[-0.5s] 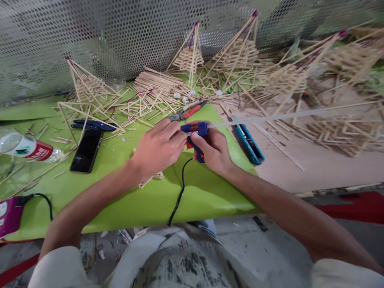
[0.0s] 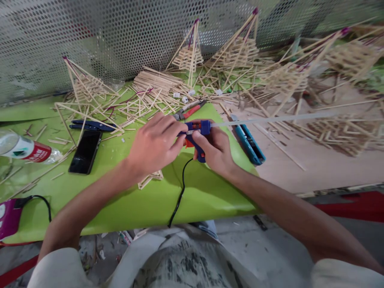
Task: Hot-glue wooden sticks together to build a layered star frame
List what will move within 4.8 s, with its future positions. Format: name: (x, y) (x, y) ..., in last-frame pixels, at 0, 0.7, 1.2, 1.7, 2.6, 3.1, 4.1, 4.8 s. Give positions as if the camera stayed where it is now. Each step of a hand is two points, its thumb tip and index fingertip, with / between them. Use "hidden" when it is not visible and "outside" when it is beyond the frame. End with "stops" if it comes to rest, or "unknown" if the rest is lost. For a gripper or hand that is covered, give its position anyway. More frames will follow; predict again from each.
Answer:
blue hot glue gun: (197, 130) (194, 131) (194, 134) (207, 124) (193, 129) (187, 131) (184, 134) (188, 121)
left hand: (184, 133)/(183, 134) (186, 136)/(178, 105) (188, 140)/(177, 97) (189, 143)/(171, 70) (142, 106)/(158, 101) (135, 102)/(145, 96) (118, 98)/(130, 93) (117, 96)/(130, 103)
right hand: (191, 131)/(187, 127) (193, 135)/(187, 130) (192, 138)/(189, 139) (205, 128)/(201, 120) unknown

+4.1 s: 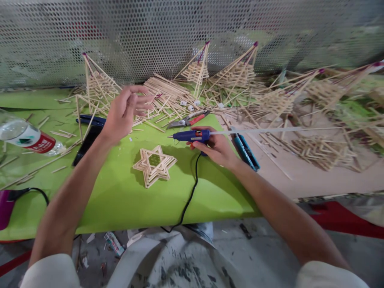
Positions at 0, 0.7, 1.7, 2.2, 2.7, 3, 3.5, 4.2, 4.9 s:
blue hot glue gun: (194, 137) (199, 125) (210, 124) (204, 133) (184, 151) (169, 157) (100, 158) (105, 153) (106, 150)
layered wooden stick star frame: (155, 165) (155, 165) (155, 165) (155, 165) (155, 165) (155, 165) (155, 165) (155, 165) (173, 161)
left hand: (143, 96)/(151, 93) (150, 93)/(153, 102) (144, 94)/(138, 90) (145, 113)/(147, 90) (179, 188)/(177, 173) (163, 181)/(161, 170) (99, 177)/(98, 169) (104, 170)/(99, 162) (172, 165)/(170, 138)
right hand: (192, 142)/(190, 131) (200, 150)/(198, 124) (213, 151)/(205, 131) (207, 146)/(199, 134) (182, 167)/(178, 154) (155, 183)/(162, 156) (157, 217)/(155, 178) (180, 208)/(177, 177) (194, 117)/(197, 111)

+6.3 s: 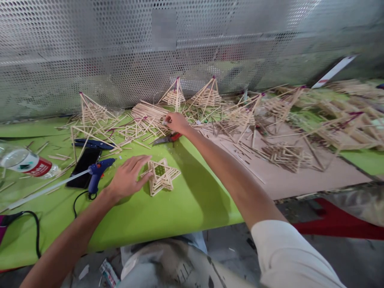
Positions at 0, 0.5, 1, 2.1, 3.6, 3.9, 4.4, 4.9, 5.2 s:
small white plastic block: (167, 121) (168, 117) (174, 101) hidden hidden hidden (197, 151) stops
left hand: (151, 173)/(151, 157) (150, 173)/(151, 157) (149, 171)/(149, 155) (146, 132)/(113, 82) (94, 71)/(124, 86) (154, 92)/(167, 112) (169, 168)/(166, 155) (170, 186)/(162, 158) (168, 184)/(160, 158)
right hand: (161, 124)/(163, 119) (161, 120)/(162, 115) (169, 108)/(167, 104) unknown

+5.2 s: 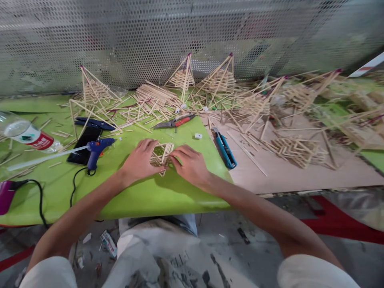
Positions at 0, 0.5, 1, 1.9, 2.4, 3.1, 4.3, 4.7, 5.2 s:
layered wooden stick star frame: (161, 156) (159, 151) (159, 148) (159, 147) (158, 146) (159, 148) stops
left hand: (165, 168)/(159, 142) (164, 160)/(154, 134) (164, 162)/(154, 129) (166, 161)/(155, 130) (166, 162)/(155, 129) (167, 163)/(156, 130) (169, 164)/(157, 132) (168, 162)/(154, 128) (170, 166)/(157, 131)
right hand: (171, 156)/(169, 160) (187, 138)/(187, 142) (179, 154)/(174, 151) (176, 157)/(170, 155) (173, 162)/(166, 161) (199, 138)/(195, 137) (179, 150)/(175, 150) (174, 156)/(172, 154) (171, 162)/(165, 163)

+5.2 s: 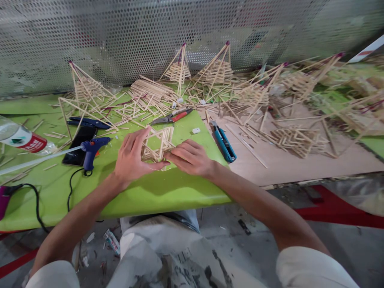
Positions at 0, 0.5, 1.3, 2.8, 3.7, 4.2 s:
layered wooden stick star frame: (157, 146) (156, 145) (150, 139) (159, 139) (158, 138) (155, 138)
left hand: (169, 163)/(153, 127) (166, 162)/(150, 125) (153, 167)/(130, 123) (161, 161)/(162, 143) (160, 158)/(166, 147) (160, 159)/(163, 143)
right hand: (169, 159)/(163, 160) (199, 128)/(194, 128) (184, 140)/(177, 135) (171, 141)/(173, 143) (170, 144)/(171, 143) (180, 133)/(180, 135)

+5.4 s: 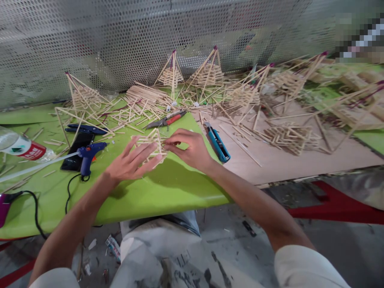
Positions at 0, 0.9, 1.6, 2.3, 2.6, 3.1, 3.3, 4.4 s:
layered wooden stick star frame: (149, 149) (158, 153) (155, 147) (130, 134) (134, 137) (142, 144) (143, 146) (140, 140)
left hand: (152, 164)/(160, 159) (137, 164)/(122, 122) (157, 158)/(149, 139) (135, 152)/(119, 131) (137, 152)/(124, 135) (142, 157)/(135, 139) (144, 159)/(140, 142) (140, 157)/(129, 136)
right hand: (162, 147)/(162, 146) (170, 143)/(170, 145) (177, 132)/(177, 132) (167, 139)/(162, 134) (160, 134)/(157, 132) (166, 136)/(159, 136) (167, 140)/(162, 141) (191, 103)/(189, 112)

